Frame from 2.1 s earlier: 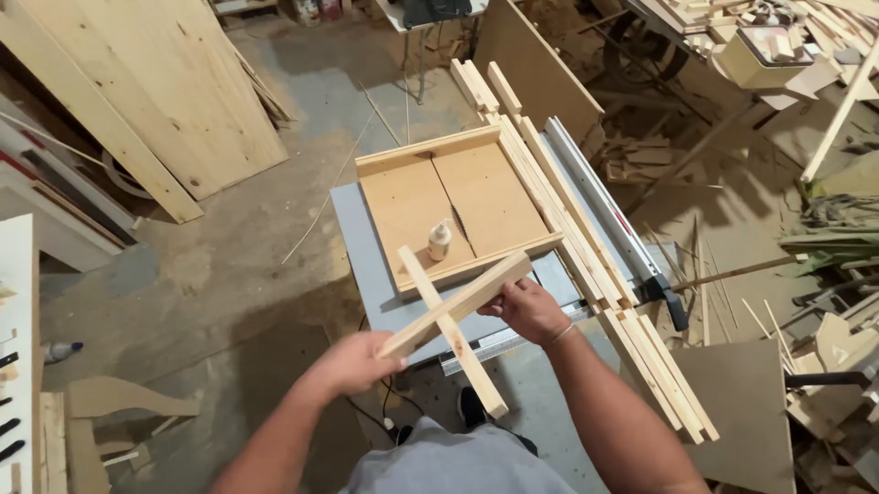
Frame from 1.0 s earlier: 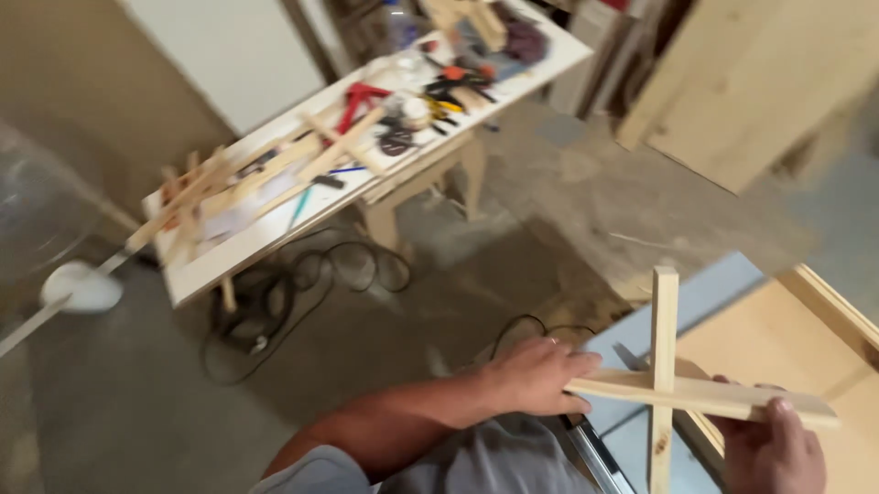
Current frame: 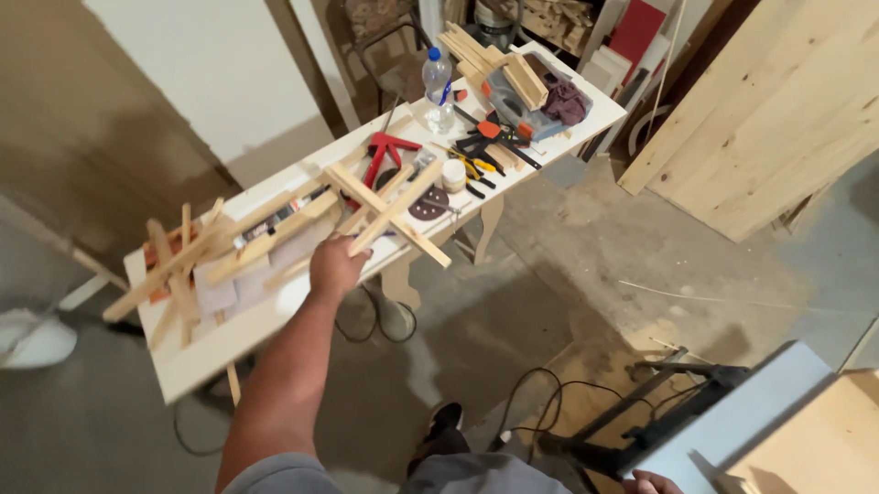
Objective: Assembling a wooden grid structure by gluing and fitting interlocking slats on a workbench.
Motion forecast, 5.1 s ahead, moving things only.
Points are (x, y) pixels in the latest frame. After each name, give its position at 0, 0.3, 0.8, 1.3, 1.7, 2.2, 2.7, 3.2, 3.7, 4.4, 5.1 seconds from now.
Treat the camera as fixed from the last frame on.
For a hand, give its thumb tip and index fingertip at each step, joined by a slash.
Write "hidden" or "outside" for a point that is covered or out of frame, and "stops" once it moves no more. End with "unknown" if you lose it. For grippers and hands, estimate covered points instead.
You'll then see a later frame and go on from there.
wooden cross of two short slats: (389, 213) (368, 197) (371, 198) (370, 201) (372, 201) (371, 195) hidden hidden hidden hidden hidden
left hand: (367, 253)/(356, 246) (347, 224)/(338, 223) (351, 222)/(343, 225) (352, 227)/(343, 229) (356, 230)/(341, 227) (368, 215)/(353, 200) (599, 409)/(595, 409) outside outside/(833, 493) outside outside
right hand: (642, 464)/(634, 457) (565, 416)/(558, 415) (549, 388)/(545, 390) (554, 393)/(549, 394) (553, 394)/(548, 395) (593, 416)/(575, 414) outside outside outside outside outside

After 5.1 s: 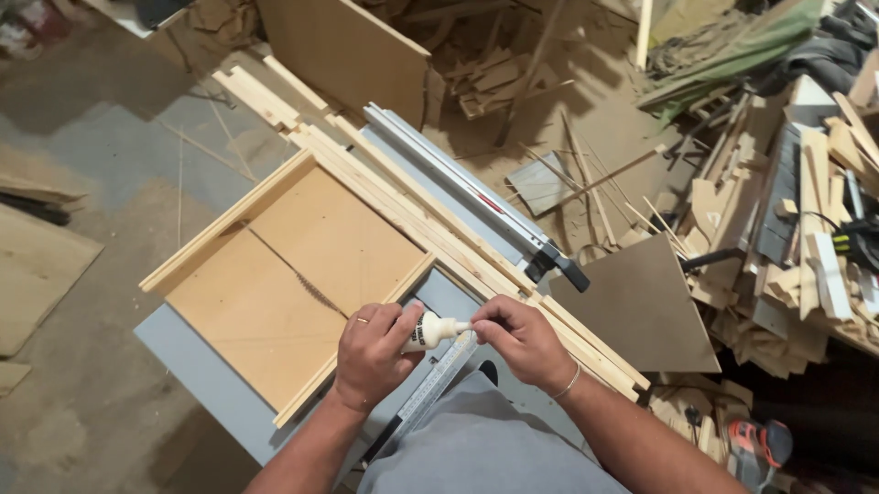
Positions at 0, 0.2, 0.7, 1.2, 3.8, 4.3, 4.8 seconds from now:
small white glue bottle: (431, 331) (448, 342) (537, 330) (771, 316) hidden hidden hidden
long notched wooden slat: (423, 203) (423, 203) (423, 203) (423, 203) hidden hidden (306, 383)
left hand: (423, 329)/(419, 308) (444, 344)/(447, 318) (524, 371)/(540, 316) (502, 339)/(500, 325) outside outside outside
right hand: (474, 322)/(470, 324) (497, 333)/(493, 339) (512, 343)/(515, 323) (754, 310)/(778, 320) unknown

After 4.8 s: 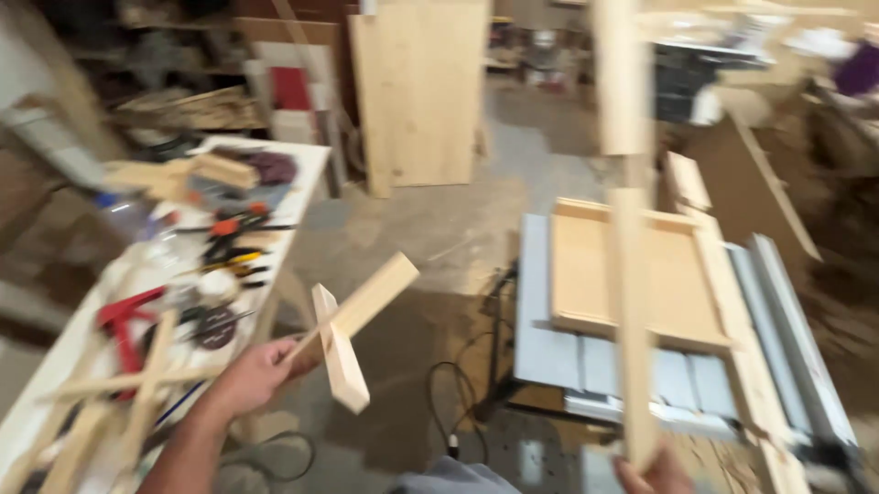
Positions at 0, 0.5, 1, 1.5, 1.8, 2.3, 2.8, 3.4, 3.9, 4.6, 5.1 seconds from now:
wooden cross of two short slats: (334, 333) (431, 359) (447, 361) (443, 368) (442, 372) (442, 371) (439, 373) (437, 370) (419, 362) (435, 363) (462, 389)
long notched wooden slat: (633, 309) (597, 380) (599, 422) (598, 432) (598, 438) (598, 440) (599, 441) (598, 439) (598, 414) (598, 378) (587, 393)
left hand: (311, 365)/(306, 371) (404, 380)/(404, 388) (418, 380)/(414, 389) (417, 388)/(418, 396) (415, 391)/(414, 401) (413, 391)/(412, 401) (413, 392)/(413, 400) (412, 389)/(411, 394) (382, 379)/(387, 381) (418, 406)/(413, 403) (436, 430)/(433, 429)
right hand: (613, 464)/(632, 446) outside/(643, 482) outside outside outside outside outside outside unknown

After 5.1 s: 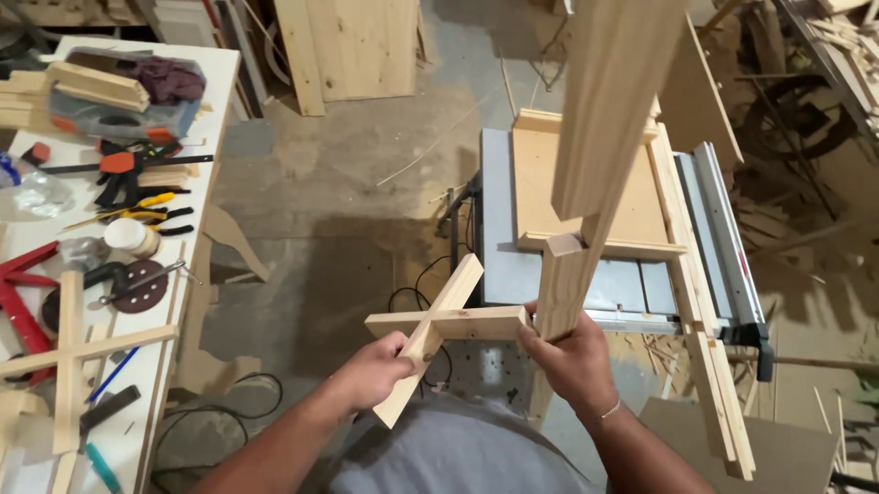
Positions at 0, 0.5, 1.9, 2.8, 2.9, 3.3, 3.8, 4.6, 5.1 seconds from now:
wooden cross of two short slats: (435, 324) (453, 344) (416, 331) (385, 360) (379, 360) (380, 363) (381, 377) (380, 367) (379, 363)
long notched wooden slat: (558, 313) (577, 313) (708, 382) (565, 424) (564, 425) (559, 427) (553, 439) (541, 437) (540, 414)
left hand: (413, 368)/(409, 367) (427, 378)/(430, 378) (483, 269)/(479, 279) (479, 328)/(464, 342) (477, 331)/(462, 344) (479, 331)/(460, 347) (474, 337)/(458, 353) (477, 332)/(453, 345) (490, 326)/(461, 339)
right hand: (522, 329)/(530, 325) (533, 320)/(541, 313) (686, 358)/(737, 337) (567, 455)/(571, 379) (568, 454)/(570, 380) (560, 459)/(566, 382) (552, 465)/(560, 389) (522, 463)/(545, 392) (521, 398)/(526, 396)

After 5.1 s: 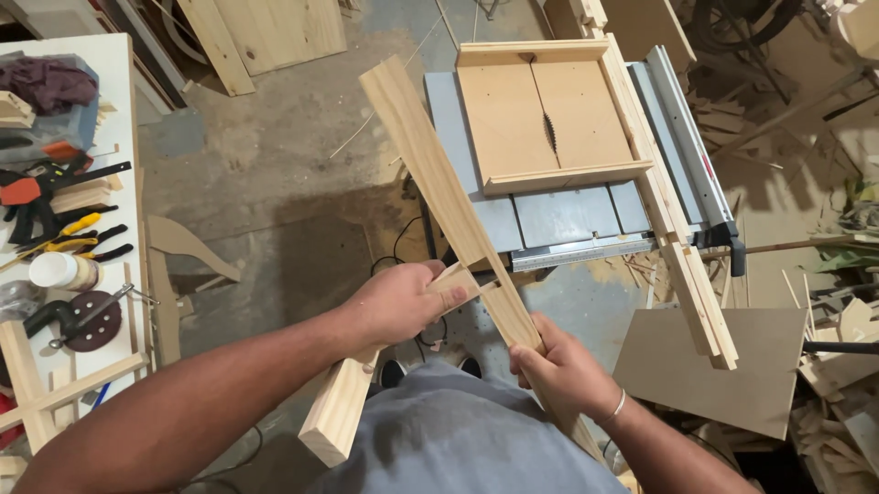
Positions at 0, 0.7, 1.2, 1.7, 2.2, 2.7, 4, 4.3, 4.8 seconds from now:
wooden cross of two short slats: (360, 351) (358, 354) (361, 355) (367, 361) (369, 359) (370, 354) (380, 348) stops
long notched wooden slat: (534, 361) (539, 359) (548, 368) (553, 376) (549, 379) (546, 381) (559, 368) stops
left hand: (467, 289)/(441, 308) (473, 294)/(433, 308) (478, 300)/(446, 316) (473, 308)/(442, 324) (471, 309)/(448, 328) (472, 304)/(445, 318) (491, 296)/(473, 291) (489, 295)/(473, 293) (490, 292)/(472, 300)
right hand: (514, 349)/(518, 347) (518, 349)/(522, 339) (527, 358)/(533, 350) (529, 374)/(544, 371) (524, 380)/(542, 376) (523, 377)/(538, 366) (539, 363)/(549, 361) stops

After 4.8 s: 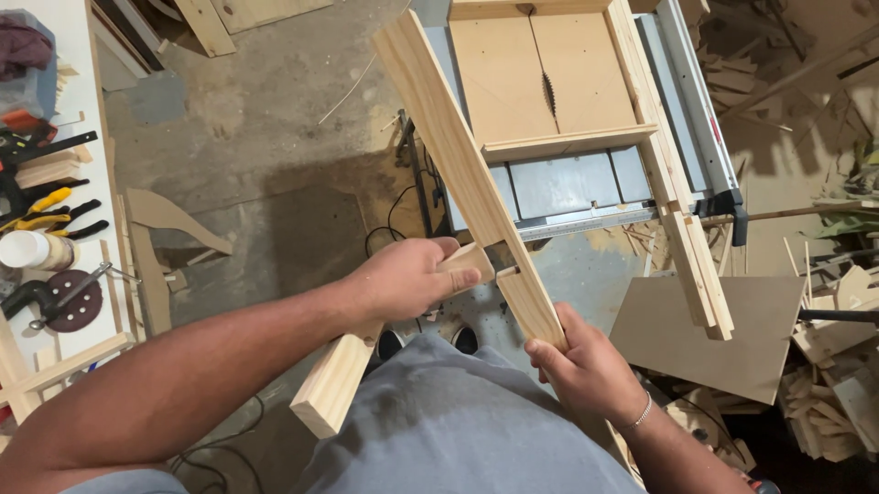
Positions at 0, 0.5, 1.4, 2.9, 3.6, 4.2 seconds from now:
wooden cross of two short slats: (361, 327) (362, 328) (361, 324) (419, 280) (474, 321) (483, 329)
long notched wooden slat: (552, 346) (554, 348) (545, 343) (576, 314) (590, 340) (602, 339)
left hand: (479, 273)/(461, 280) (479, 273)/(456, 249) (476, 269)/(455, 286) (461, 360)/(449, 316) (488, 407)/(461, 399) (486, 408)/(457, 411)
right hand: (530, 344)/(545, 342) (529, 345)/(544, 342) (524, 342)/(542, 337) (564, 311)/(559, 309) (567, 328)/(575, 337) (583, 337)/(593, 345)

